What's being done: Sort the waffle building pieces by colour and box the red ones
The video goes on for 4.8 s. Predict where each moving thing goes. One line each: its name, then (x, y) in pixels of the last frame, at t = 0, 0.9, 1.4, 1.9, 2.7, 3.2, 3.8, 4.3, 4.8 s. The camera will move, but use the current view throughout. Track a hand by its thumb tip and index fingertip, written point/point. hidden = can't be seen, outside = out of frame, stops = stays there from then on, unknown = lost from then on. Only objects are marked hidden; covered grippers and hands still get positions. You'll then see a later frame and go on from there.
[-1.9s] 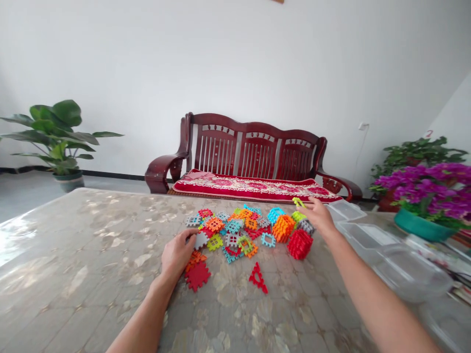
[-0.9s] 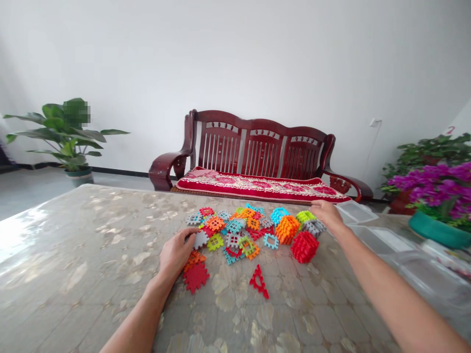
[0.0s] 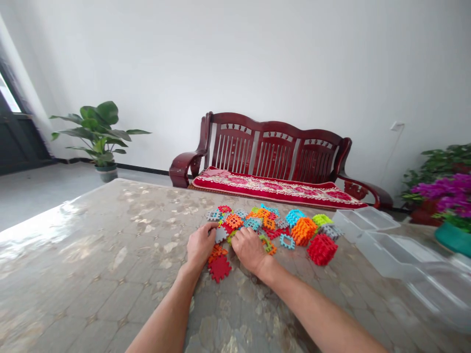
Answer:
lime green lattice square: (232, 237) (248, 236) (258, 235) (264, 235) stops
solid red square piece: (219, 268) (219, 268) (219, 268) (235, 270) (256, 259) stops
solid grey square piece: (221, 234) (221, 233) (223, 234) (232, 237) (237, 233) (247, 236) stops
left hand: (213, 230)/(218, 226) (213, 230)/(218, 226) (215, 230)/(219, 224) (234, 233)/(227, 220) (246, 262)/(236, 231) (230, 247)/(224, 230) (230, 245)/(231, 235) (226, 242)/(228, 234) (225, 240)/(230, 237)
right hand: (236, 244)/(235, 245) (236, 249)/(231, 247) (268, 235)/(264, 226) (281, 248)/(276, 241) (280, 253)/(273, 245) (282, 255)/(276, 243) (282, 252)/(276, 242) (258, 269)/(260, 253) (259, 270)/(259, 253)

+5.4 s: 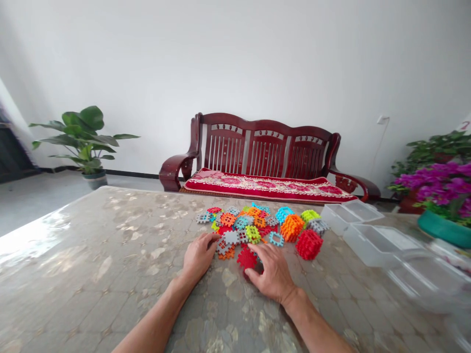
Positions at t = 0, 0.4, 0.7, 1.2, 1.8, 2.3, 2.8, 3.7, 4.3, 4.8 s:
solid red square piece: (247, 258) (250, 254) (250, 254) (254, 253) (307, 229) (313, 237) stops
solid grey square piece: (231, 237) (231, 237) (231, 237) (231, 237) (231, 237) (231, 237) (231, 237) (241, 253) (243, 259) (240, 266)
blue triangle piece: hidden (261, 260) (262, 258) (265, 263) (270, 268) stops
left hand: (216, 242)/(221, 239) (216, 242)/(221, 240) (216, 243)/(221, 240) (216, 242)/(221, 240) (216, 242)/(221, 239) (216, 242)/(221, 239) (215, 243)/(221, 239) (225, 249)/(228, 241) (230, 258)/(231, 243) (228, 258)/(229, 239)
right hand: (251, 269)/(248, 248) (252, 265)/(251, 244) (251, 264)/(251, 244) (255, 261)/(255, 244) (306, 232)/(317, 220) (316, 236)/(328, 222) (272, 246)/(269, 238) (238, 261)/(235, 246) (253, 243)/(252, 247) (254, 250)/(249, 240)

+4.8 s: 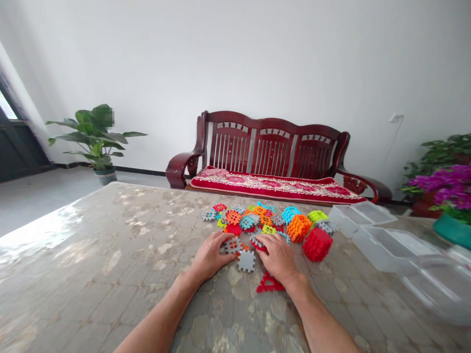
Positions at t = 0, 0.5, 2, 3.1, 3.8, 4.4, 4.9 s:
red waffle piece: (260, 246) (266, 243) (320, 231) (321, 238) stops
solid red square piece: (233, 229) (233, 229) (233, 229) (233, 229) (233, 229) (260, 239) (261, 239)
left hand: (233, 256)/(234, 237) (228, 253)/(233, 236) (218, 237)/(223, 234) (217, 239)/(223, 232) (220, 242)/(226, 235) stops
right hand: (260, 249)/(254, 238) (269, 240)/(267, 228) (316, 230)/(322, 215) (252, 241)/(244, 233) (245, 233)/(240, 235) (267, 236)/(267, 227) (262, 244)/(264, 228)

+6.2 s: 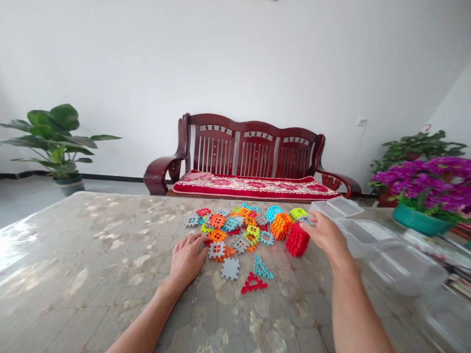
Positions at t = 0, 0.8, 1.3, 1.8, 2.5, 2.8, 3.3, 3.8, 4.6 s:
grey lattice square piece: hidden (223, 250) (223, 250) (223, 250) (223, 250) (225, 251) (237, 240) stops
right hand: (302, 223)/(307, 212) (238, 242)/(234, 241) (240, 237)/(241, 229) (242, 233)/(238, 229) (242, 234)/(235, 230) (249, 256)/(240, 241) (257, 237)/(251, 235) (253, 239)/(253, 227) (251, 245)/(246, 232)

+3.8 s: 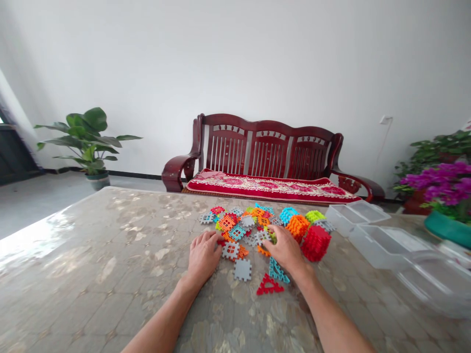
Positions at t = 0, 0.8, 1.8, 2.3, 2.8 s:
grey lattice square piece: (262, 236) (263, 239) (268, 229) (334, 215) hidden
right hand: (267, 240)/(267, 227) (265, 246)/(260, 233) (266, 237)/(267, 218) (327, 221)/(336, 210) unknown

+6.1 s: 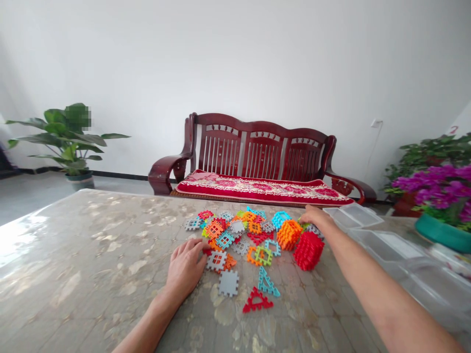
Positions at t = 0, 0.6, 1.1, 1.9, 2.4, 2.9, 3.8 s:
lime green square frame piece: (263, 255) (263, 255) (261, 255) (299, 205) (303, 212) (307, 219) (307, 219)
right hand: (302, 224)/(304, 213) (279, 228)/(272, 219) (272, 266)/(256, 245) (297, 214)/(294, 206) unknown

